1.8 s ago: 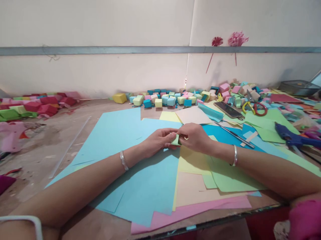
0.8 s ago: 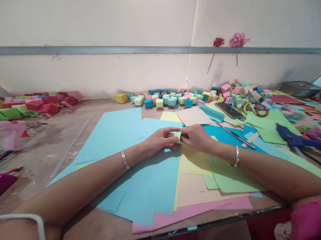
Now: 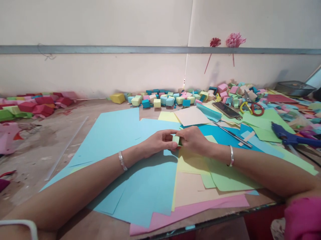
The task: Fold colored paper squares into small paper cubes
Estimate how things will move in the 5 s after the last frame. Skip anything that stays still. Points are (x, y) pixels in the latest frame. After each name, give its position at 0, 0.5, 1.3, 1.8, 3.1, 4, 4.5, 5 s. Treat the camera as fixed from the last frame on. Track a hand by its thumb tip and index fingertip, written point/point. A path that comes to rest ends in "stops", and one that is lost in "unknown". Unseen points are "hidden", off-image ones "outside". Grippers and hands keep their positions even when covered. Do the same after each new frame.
small light green paper cube: (177, 141) (176, 141) (172, 126) (166, 112) stops
pale peach paper square: (192, 116) (192, 116) (192, 116) (192, 116) (180, 115) (173, 141) (174, 142) (172, 146)
left hand: (179, 144)/(183, 135) (177, 136)/(182, 135) (169, 128)/(173, 132) (180, 151)/(181, 147) (164, 119)/(175, 126) (167, 128)/(172, 126) (166, 125)/(173, 128) (168, 133)/(174, 131)
right hand: (183, 139)/(181, 144) (182, 140)/(180, 142) (178, 129)/(176, 133) (172, 111)/(170, 113) (197, 117)/(193, 117) (192, 142)/(184, 144) (193, 145)/(185, 147) (189, 151)/(184, 155)

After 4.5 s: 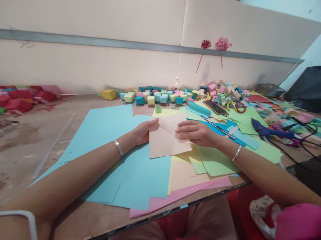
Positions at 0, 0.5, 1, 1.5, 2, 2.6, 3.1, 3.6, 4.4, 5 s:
pale peach paper square: (168, 136) (166, 139) (169, 137) (168, 138) (172, 140) (174, 144) (176, 144) (181, 140) (190, 135) (183, 128)
left hand: (160, 121)/(167, 124) (163, 128)/(168, 127) (162, 131)/(168, 127) (163, 131)/(167, 127) (173, 134)/(172, 135) (175, 135)/(172, 139) (175, 136)/(172, 142) (176, 136)/(171, 143) (174, 137)/(172, 144) (165, 130)/(165, 135)
right hand: (186, 138)/(178, 141) (182, 143)/(178, 147) (183, 142)/(180, 147) (184, 144)/(180, 147) (181, 138)/(187, 139) (179, 139)/(189, 142) (181, 139)/(180, 133) (184, 132)/(188, 137) (192, 121)/(193, 125) (181, 117)/(185, 119)

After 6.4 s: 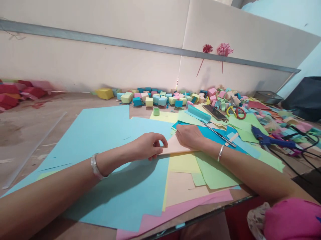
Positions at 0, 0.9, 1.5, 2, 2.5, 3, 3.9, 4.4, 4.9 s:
pale peach paper square: (175, 146) (179, 146) (176, 147) (176, 147) (180, 149) (182, 145) (187, 146) stops
left hand: (162, 151)/(166, 149) (171, 153)/(181, 152) (175, 184)/(172, 160) (175, 169)/(161, 170) (174, 151)/(178, 146) (174, 150)/(180, 145) (175, 152)/(182, 144) stops
right hand: (178, 133)/(179, 133) (176, 132)/(177, 136) (176, 132)/(177, 135) (176, 132)/(177, 135) (176, 133)/(177, 135) (188, 142)/(185, 142) (212, 150)/(198, 139) (212, 162)/(198, 147) (213, 163)/(200, 148)

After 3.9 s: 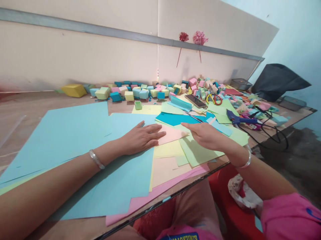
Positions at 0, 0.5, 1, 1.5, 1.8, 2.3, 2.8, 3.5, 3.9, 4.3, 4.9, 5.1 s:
pale peach paper square: (170, 135) (170, 135) (170, 135) (170, 135) (167, 133) (150, 127) (150, 123) (153, 120) (152, 119) (153, 120) (146, 120) (145, 121)
left hand: (159, 142)/(166, 134) (159, 141)/(166, 134) (159, 141)/(166, 134) (158, 141)/(165, 134) (157, 139)/(162, 132) (136, 111)/(138, 110) (141, 118)/(138, 113) (136, 113)/(138, 120) (136, 113)/(138, 121) (139, 117)/(139, 114) (138, 123)/(140, 123) (143, 126)/(146, 126)
right hand: (192, 135)/(180, 127) (193, 146)/(180, 134) (194, 147)/(183, 135) (196, 142)/(184, 134) (184, 135)/(184, 138) (165, 105)/(161, 105) (158, 110)/(158, 113) (158, 112)/(163, 117) (158, 111)/(161, 117) (159, 110)/(162, 116) (157, 114)/(152, 114) (156, 116)/(152, 105)

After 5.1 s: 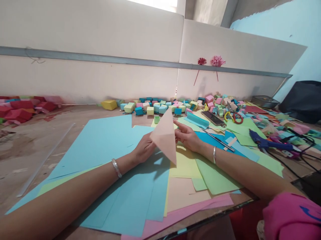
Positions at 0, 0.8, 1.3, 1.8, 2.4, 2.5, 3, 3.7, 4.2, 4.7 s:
left hand: (164, 141)/(166, 141) (162, 131)/(163, 134) (159, 133)/(160, 132) (154, 131)/(154, 127) (156, 133)/(157, 128) (153, 134)/(155, 127) (158, 131)/(158, 129) (162, 145)/(160, 144) (151, 140)/(153, 142) (155, 138)/(154, 143)
right hand: (175, 132)/(171, 120) (178, 130)/(177, 129) (178, 130)/(177, 127) (175, 136)/(171, 123) (180, 128)/(178, 127) (181, 127)/(179, 127) (179, 128)/(176, 129) (181, 133)/(178, 136) (178, 135)/(175, 138) (178, 134)/(177, 137)

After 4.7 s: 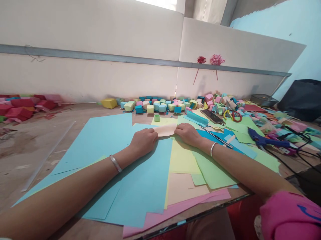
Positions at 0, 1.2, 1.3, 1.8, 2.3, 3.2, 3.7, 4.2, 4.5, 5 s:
pale peach paper square: (166, 131) (165, 131) (166, 131) (167, 135) (165, 135) (166, 137) stops
left hand: (155, 136)/(154, 141) (155, 135)/(157, 139) (155, 136)/(158, 138) (155, 140)/(158, 144) (152, 139)/(155, 144) (153, 144)/(159, 147) (159, 145)/(157, 149) (160, 143)/(160, 145) (161, 143)/(159, 144) (161, 141)/(162, 141)
right hand: (178, 132)/(177, 135) (177, 134)/(177, 136) (178, 134)/(177, 136) (179, 135)/(179, 139) (178, 138)/(178, 141) (176, 138)/(178, 142) unknown

